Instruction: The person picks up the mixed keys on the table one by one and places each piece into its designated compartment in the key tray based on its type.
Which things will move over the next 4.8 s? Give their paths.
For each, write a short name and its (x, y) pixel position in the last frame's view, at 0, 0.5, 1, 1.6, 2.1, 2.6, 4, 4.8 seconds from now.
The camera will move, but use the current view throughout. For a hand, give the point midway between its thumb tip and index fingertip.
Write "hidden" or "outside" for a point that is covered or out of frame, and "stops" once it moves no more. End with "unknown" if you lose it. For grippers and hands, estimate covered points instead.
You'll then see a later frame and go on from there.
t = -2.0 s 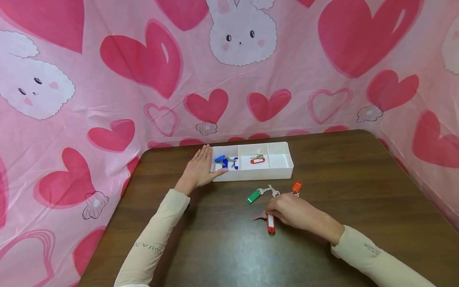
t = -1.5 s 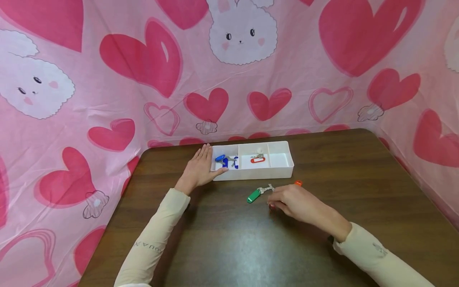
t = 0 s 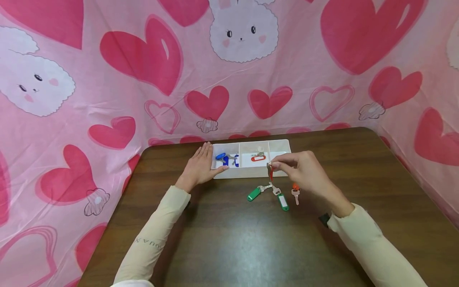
key with red tag: (270, 171) (268, 161) (264, 152) (260, 147) (259, 143) (259, 143) (254, 155) (254, 155)
right hand: (273, 166) (271, 155) (266, 145) (260, 138) (260, 136) (259, 137) (256, 143) (257, 146)

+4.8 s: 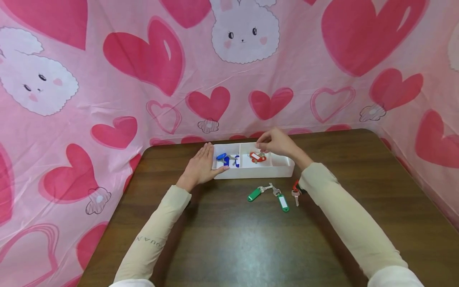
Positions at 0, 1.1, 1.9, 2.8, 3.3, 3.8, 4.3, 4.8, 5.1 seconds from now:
right hand: (257, 146) (256, 159) (256, 169) (260, 185) (258, 190) (258, 192) (258, 196) stops

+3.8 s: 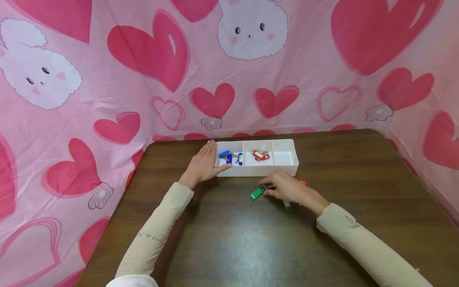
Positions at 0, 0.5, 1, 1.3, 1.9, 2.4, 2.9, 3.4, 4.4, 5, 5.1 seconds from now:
key with green tag: (260, 191) (259, 192) (258, 193) (258, 193) (257, 190) (258, 189) (264, 189) (265, 185) (272, 172) (276, 163) (277, 162)
right hand: (262, 191) (262, 195) (262, 194) (263, 195) (262, 194) (262, 190) (262, 185) (265, 182) (275, 168) (279, 159) (280, 157)

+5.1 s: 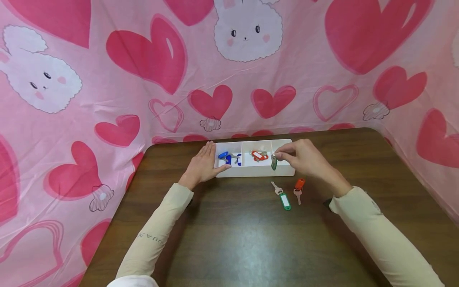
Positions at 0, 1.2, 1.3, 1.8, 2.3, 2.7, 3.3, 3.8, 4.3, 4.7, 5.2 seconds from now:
key with green tag: (274, 162) (277, 152) (277, 150) (275, 147) (274, 145) (277, 144) (278, 145) (278, 154) stops
right hand: (277, 157) (281, 145) (281, 143) (278, 141) (277, 137) (279, 137) (280, 138) (280, 139) (278, 142) stops

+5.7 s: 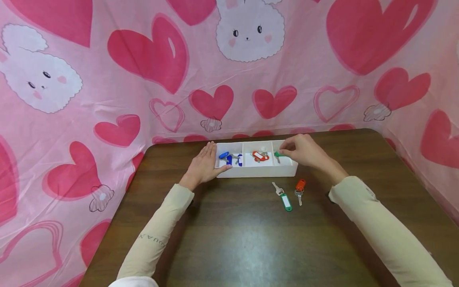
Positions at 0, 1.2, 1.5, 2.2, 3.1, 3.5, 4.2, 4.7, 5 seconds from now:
right hand: (281, 153) (279, 176) (280, 184) (280, 196) (283, 197) (283, 197) (285, 196) stops

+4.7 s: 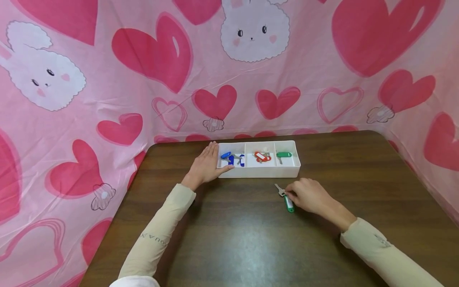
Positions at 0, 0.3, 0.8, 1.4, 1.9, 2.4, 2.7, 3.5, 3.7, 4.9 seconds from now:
key with green tag: (287, 199) (287, 197) (289, 192) (290, 179) (290, 167) (290, 161) (293, 158) (288, 146) stops
right hand: (288, 196) (289, 194) (290, 189) (293, 176) (293, 165) (294, 156) (296, 152) (289, 140) stops

